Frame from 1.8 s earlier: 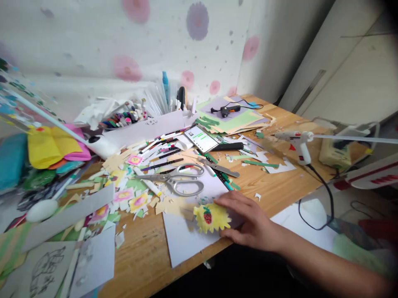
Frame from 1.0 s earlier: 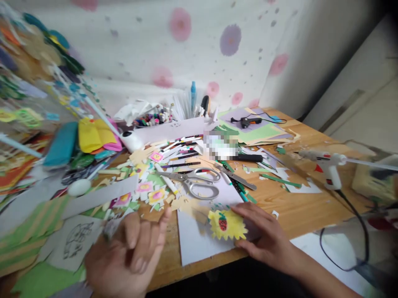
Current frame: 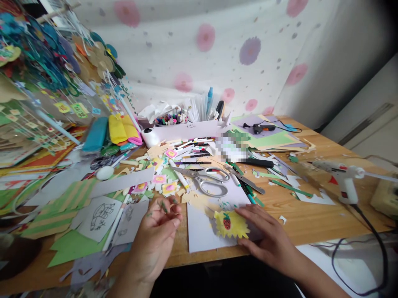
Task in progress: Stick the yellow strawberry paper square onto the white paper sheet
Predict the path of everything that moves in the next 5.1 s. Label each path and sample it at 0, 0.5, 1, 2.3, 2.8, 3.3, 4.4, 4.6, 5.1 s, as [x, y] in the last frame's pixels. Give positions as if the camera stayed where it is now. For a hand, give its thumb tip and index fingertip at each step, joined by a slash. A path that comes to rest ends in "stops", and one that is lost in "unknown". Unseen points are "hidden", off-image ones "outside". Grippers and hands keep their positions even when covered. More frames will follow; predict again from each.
yellow strawberry paper square: [231, 223] [232, 224] [232, 225] [233, 224] [233, 225] [233, 225] [256, 200] [252, 203] [218, 224]
left hand: [181, 219]/[168, 215] [183, 220]/[180, 222] [182, 221]/[182, 224] [188, 223]/[190, 225] [189, 225]/[188, 231] [194, 229]/[195, 229] [215, 244]/[223, 242] [205, 216]/[212, 205] [201, 236]/[204, 207]
right hand: [241, 238]/[237, 211] [241, 238]/[238, 211] [242, 239]/[237, 210] [242, 240]/[238, 210] [243, 238]/[238, 211] [243, 239]/[238, 211] [264, 212]/[264, 189] [258, 217]/[257, 192] [234, 251]/[225, 201]

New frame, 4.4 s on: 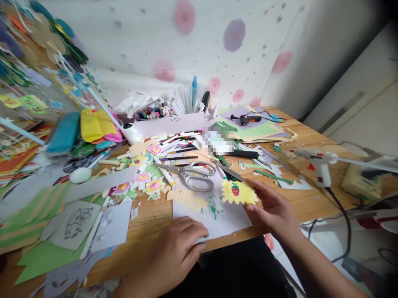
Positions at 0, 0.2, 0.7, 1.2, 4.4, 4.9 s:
yellow strawberry paper square: [239, 193] [234, 196] [200, 221] [192, 221] stops
left hand: [200, 239]/[208, 236] [190, 212]/[196, 201] [186, 232]/[188, 204] [181, 238]/[184, 210] unknown
right hand: [247, 203]/[247, 181] [241, 208]/[241, 184] [215, 246]/[208, 196] [237, 191]/[233, 182] [243, 223]/[236, 222] [264, 203]/[255, 183]

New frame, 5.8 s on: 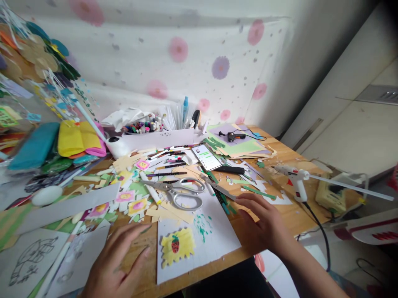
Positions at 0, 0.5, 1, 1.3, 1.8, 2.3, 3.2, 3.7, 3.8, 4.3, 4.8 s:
yellow strawberry paper square: [178, 246] [178, 246] [177, 248] [183, 251] [186, 256] [184, 236] [183, 241] [182, 241] [182, 239] [183, 239] [184, 244]
left hand: [144, 246]/[147, 227] [164, 263]/[169, 229] [166, 263]/[169, 241] [170, 264]/[173, 238] [175, 245]/[176, 256] [171, 238]/[172, 233] [165, 263]/[171, 229] [164, 262]/[169, 229] [164, 263]/[168, 226] [166, 263]/[169, 230] [171, 249]/[168, 233]
right hand: [244, 208]/[237, 204] [214, 239]/[206, 228] [202, 254]/[193, 236] [199, 249]/[196, 218] [195, 247]/[192, 225] [197, 238]/[195, 220] [197, 236]/[195, 220] [198, 236]/[195, 221] [199, 234]/[196, 220] [198, 236]/[195, 219] [199, 237]/[196, 219]

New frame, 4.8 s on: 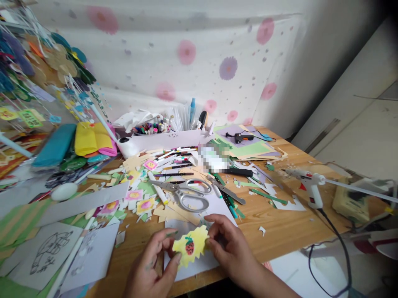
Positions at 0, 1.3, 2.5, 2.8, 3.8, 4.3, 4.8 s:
yellow strawberry paper square: [191, 246] [194, 262] [183, 245] [180, 236] [185, 234] stops
flat gray metal craft knife: [231, 194] [231, 194] [231, 194] [232, 195] [191, 254] [195, 265] outside
left hand: [178, 250]/[175, 234] [164, 262]/[177, 257] [176, 251]/[172, 262] [168, 241]/[164, 237] [189, 247]/[188, 246] [192, 257]/[190, 255] outside
right hand: [206, 240]/[203, 221] [221, 261]/[210, 264] [211, 239]/[208, 239] [234, 201]/[227, 196] [219, 266]/[207, 267] [206, 285]/outside outside

